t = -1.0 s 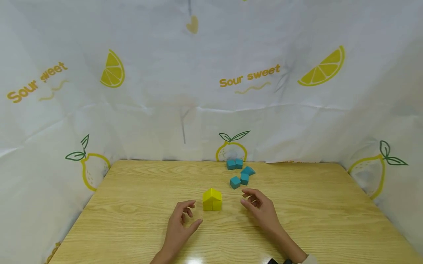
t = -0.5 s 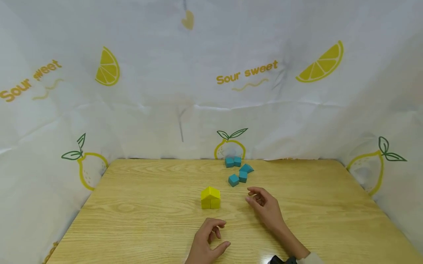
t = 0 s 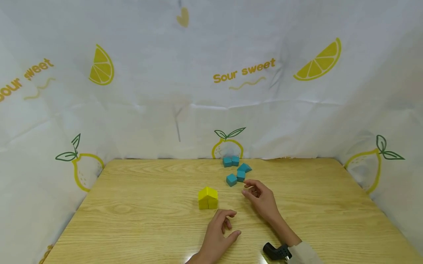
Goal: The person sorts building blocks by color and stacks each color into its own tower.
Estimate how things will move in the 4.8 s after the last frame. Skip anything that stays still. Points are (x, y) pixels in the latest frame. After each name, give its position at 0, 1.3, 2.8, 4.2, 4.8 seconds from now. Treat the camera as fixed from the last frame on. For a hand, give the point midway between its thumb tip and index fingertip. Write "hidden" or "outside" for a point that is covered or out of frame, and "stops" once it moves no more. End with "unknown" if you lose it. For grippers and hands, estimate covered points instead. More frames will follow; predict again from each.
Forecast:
blue cube block: (231, 180) (231, 182) (243, 200) stops
left hand: (244, 223) (242, 196) (245, 201) stops
right hand: (249, 188) (237, 181) (250, 200) (250, 200) (260, 188)

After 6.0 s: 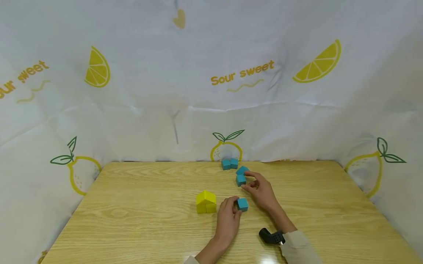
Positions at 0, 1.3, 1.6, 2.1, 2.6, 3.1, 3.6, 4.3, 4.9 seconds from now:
blue cube block: (241, 180) (243, 181) (248, 189) (258, 201) (254, 204) (252, 204) stops
right hand: (249, 180) (249, 181) (255, 188) (265, 201) (260, 204) (258, 204) (259, 203) (261, 197) (258, 178)

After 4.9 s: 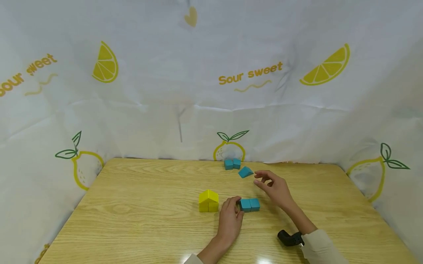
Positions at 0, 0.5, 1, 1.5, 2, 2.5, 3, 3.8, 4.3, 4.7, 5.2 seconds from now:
blue cube block: (237, 164) (237, 164) (237, 164) (237, 164) (237, 163) (240, 165) (248, 174) (254, 190) (254, 192) (254, 193) (249, 198)
right hand: (261, 179) (252, 169) (245, 166) (244, 165) (244, 165) (247, 165) (257, 176) (263, 190) (263, 192) (263, 193) (257, 198)

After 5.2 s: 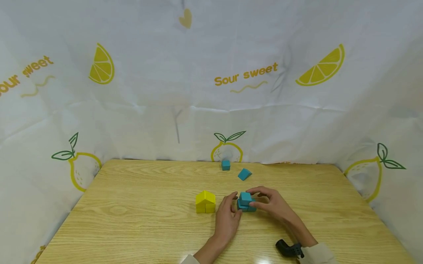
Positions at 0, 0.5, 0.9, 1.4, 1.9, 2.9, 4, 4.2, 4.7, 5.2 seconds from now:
right hand: (254, 198) (252, 200) (252, 201) (252, 201) (253, 201) (256, 195) (239, 172) (237, 170) (232, 169) (232, 170)

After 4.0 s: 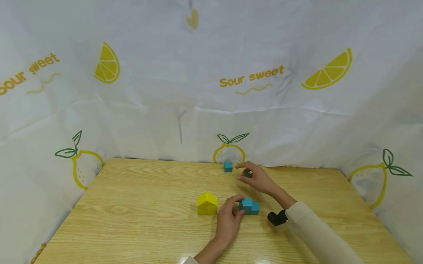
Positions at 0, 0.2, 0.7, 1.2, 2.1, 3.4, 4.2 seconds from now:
blue cube block: (228, 166) (228, 166) (228, 167) (230, 170) (236, 177) (254, 195) (257, 194)
right hand: (242, 174) (239, 172) (235, 171) (234, 172) (241, 176) (260, 195) (264, 195)

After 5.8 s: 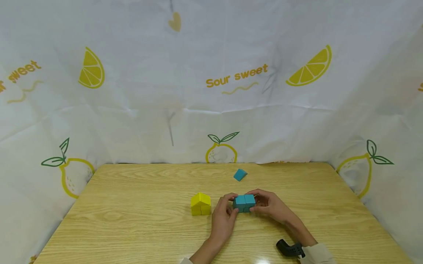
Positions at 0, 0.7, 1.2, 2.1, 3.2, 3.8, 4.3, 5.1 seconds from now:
blue triangular block: (240, 175) (240, 175) (240, 175) (240, 175) (239, 174) (242, 178) (244, 179) (251, 186)
right hand: (253, 203) (252, 203) (258, 196) (256, 180) (246, 173) (249, 177) (251, 180) (261, 186)

